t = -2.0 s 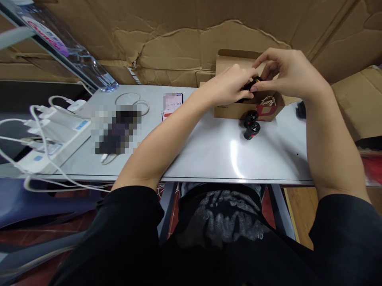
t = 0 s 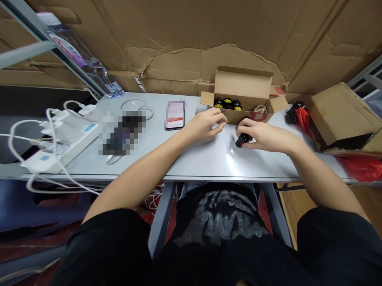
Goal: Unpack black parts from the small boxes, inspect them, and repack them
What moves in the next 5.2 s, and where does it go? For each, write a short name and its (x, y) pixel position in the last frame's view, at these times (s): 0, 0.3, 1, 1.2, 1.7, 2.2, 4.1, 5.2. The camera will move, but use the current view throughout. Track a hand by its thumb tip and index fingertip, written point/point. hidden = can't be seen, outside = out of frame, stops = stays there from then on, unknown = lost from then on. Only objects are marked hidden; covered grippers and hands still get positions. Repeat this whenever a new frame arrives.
black cylindrical part: (244, 122) (243, 118) (263, 96) (264, 98) (262, 96) hidden (256, 102) (248, 111)
left hand: (222, 123)/(224, 125) (212, 106)/(215, 111) (211, 110)/(215, 107) (211, 111)/(215, 108) (211, 112)/(215, 107) (212, 113)/(215, 110) (215, 115)/(215, 113) (220, 121)/(208, 130)

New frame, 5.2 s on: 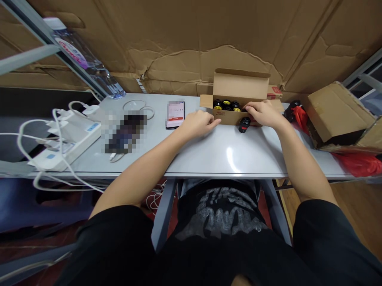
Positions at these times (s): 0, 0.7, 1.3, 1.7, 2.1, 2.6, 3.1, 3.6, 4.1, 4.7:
black cylindrical part: (244, 125) (243, 129) (243, 132) (236, 127) (240, 116) (263, 98) (264, 93) (262, 96) stops
left hand: (219, 120)/(207, 128) (220, 128)/(211, 133) (220, 129)/(214, 132) (220, 130)/(213, 132) (222, 129)/(216, 132) (218, 129)/(214, 131) stops

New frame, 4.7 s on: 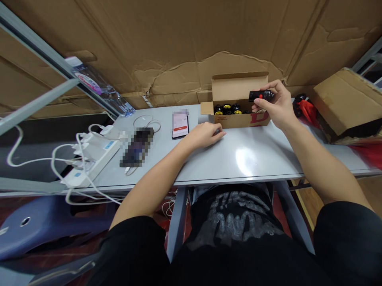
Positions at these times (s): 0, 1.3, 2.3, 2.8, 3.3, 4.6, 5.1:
black cylindrical part: (261, 96) (260, 98) (259, 96) (258, 98) (261, 95) (247, 107) hidden
left hand: (222, 133)/(220, 135) (222, 133)/(220, 134) (223, 133)/(220, 135) (223, 133)/(220, 134) (222, 131)/(219, 133) (222, 119)/(213, 100) (222, 118)/(219, 103)
right hand: (252, 102)/(261, 91) (253, 101)/(260, 95) (253, 101)/(260, 93) (250, 107)/(257, 93) (252, 103)/(262, 90) (250, 103)/(246, 107) (280, 85)/(279, 84)

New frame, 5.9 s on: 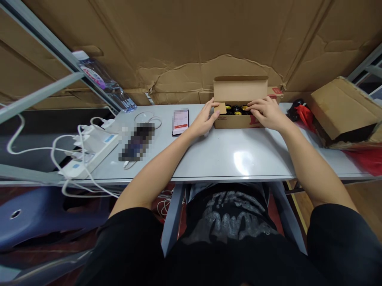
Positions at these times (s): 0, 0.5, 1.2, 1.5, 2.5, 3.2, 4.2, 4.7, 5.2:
small cardboard box with red print: (240, 110) (241, 110) (240, 113) (239, 114) (223, 121) (224, 99) (214, 88) stops
small cardboard box with red print: (275, 93) (275, 93) (275, 93) (275, 93) (257, 96) (247, 118) hidden hidden (248, 88)
left hand: (219, 112)/(219, 105) (219, 111)/(219, 106) (218, 112)/(219, 106) (222, 121)/(219, 112) (210, 125)/(202, 114) (210, 105)/(208, 95) (222, 120)/(220, 105) (221, 125)/(221, 102) (226, 122)/(231, 103)
right hand: (251, 109)/(244, 113) (268, 90)/(263, 86) (257, 110)/(259, 109) (257, 112)/(257, 115) (250, 102)/(256, 85) (246, 128)/(242, 107) unknown

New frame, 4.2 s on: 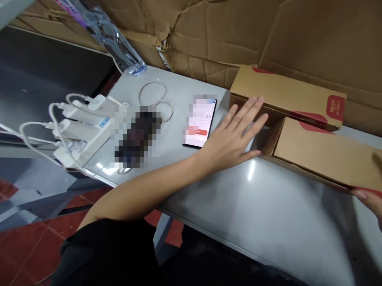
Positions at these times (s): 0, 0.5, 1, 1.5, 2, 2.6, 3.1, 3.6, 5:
small cardboard box with red print: hidden hidden outside (379, 186) (373, 186) outside stops
black cylindrical part: hidden hidden hidden (278, 155) (278, 155) (281, 154) (286, 160) (288, 162) (269, 184)
black cylindrical part: hidden hidden (342, 182) (342, 182) (342, 182) (342, 182) (342, 182) (361, 190) (308, 221)
left hand: (268, 153)/(277, 119) (262, 172)/(290, 138) (277, 176)/(312, 156) (278, 152)/(283, 119) (259, 166)/(282, 163) (275, 170)/(278, 163) (275, 160)/(293, 165) (272, 163)/(296, 148) (274, 197)/(277, 175)

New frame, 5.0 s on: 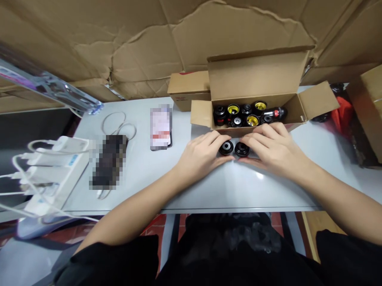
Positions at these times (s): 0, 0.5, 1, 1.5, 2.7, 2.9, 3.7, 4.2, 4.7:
black cylindrical part: (226, 148) (225, 146) (228, 144) (230, 143) (226, 139) (226, 140) (231, 144) (223, 147) (223, 153)
black cylindrical part: (242, 149) (234, 141) stops
black cylindrical part: (252, 121) (252, 121) (252, 121) (264, 118) (267, 110) (273, 108) (264, 124) (252, 144) (240, 159)
left hand: (235, 156)/(230, 139) (239, 156)/(228, 137) (230, 144)/(242, 142) (231, 144)/(243, 141) (228, 146)/(240, 137) (229, 146)/(238, 133) (235, 155)/(225, 131) (228, 160)/(225, 134) (228, 165)/(229, 148)
right hand: (239, 150)/(240, 146) (243, 146)/(244, 128) (251, 134)/(252, 130) (255, 132)/(260, 127) (268, 115)/(276, 115) (272, 115)/(281, 111) (267, 138)/(273, 116) (246, 161)/(245, 133) (242, 159)/(237, 154)

